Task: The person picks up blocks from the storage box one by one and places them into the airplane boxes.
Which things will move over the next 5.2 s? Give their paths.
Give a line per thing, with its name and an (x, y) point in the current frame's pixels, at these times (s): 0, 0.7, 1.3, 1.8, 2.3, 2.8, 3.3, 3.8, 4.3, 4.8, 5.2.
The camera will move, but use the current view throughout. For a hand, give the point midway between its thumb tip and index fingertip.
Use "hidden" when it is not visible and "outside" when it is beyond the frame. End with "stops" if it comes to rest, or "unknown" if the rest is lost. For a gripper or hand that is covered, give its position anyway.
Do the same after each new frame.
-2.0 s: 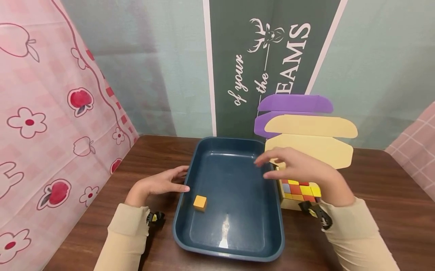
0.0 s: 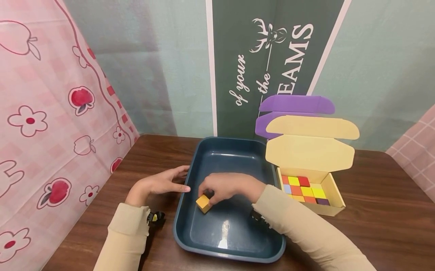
orange-yellow cube block: (203, 203) (222, 181) (274, 160) (315, 172) (320, 181) (318, 182) (320, 182) (332, 182) stops
yellow cardboard airplane box: (310, 172) (310, 172) (310, 172) (310, 172) (310, 172) (310, 172) (310, 172) (310, 172) (322, 170) (327, 172) (341, 172)
right hand: (208, 206) (228, 182) (281, 163) (322, 176) (325, 185) (323, 186) (323, 188) (337, 190) (336, 188) (342, 188) (359, 188)

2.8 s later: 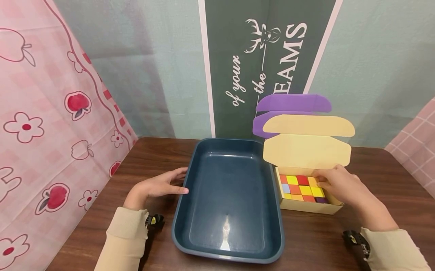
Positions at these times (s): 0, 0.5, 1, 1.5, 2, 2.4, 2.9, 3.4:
orange-yellow cube block: (313, 181) (313, 181) (323, 181) stops
yellow cardboard airplane box: (307, 171) (307, 171) (307, 171) (308, 171) (313, 171) (329, 170) (351, 171) (365, 169)
right hand: (321, 185) (321, 187) (335, 188) (334, 187) (340, 187) (358, 186) (381, 186) (397, 185)

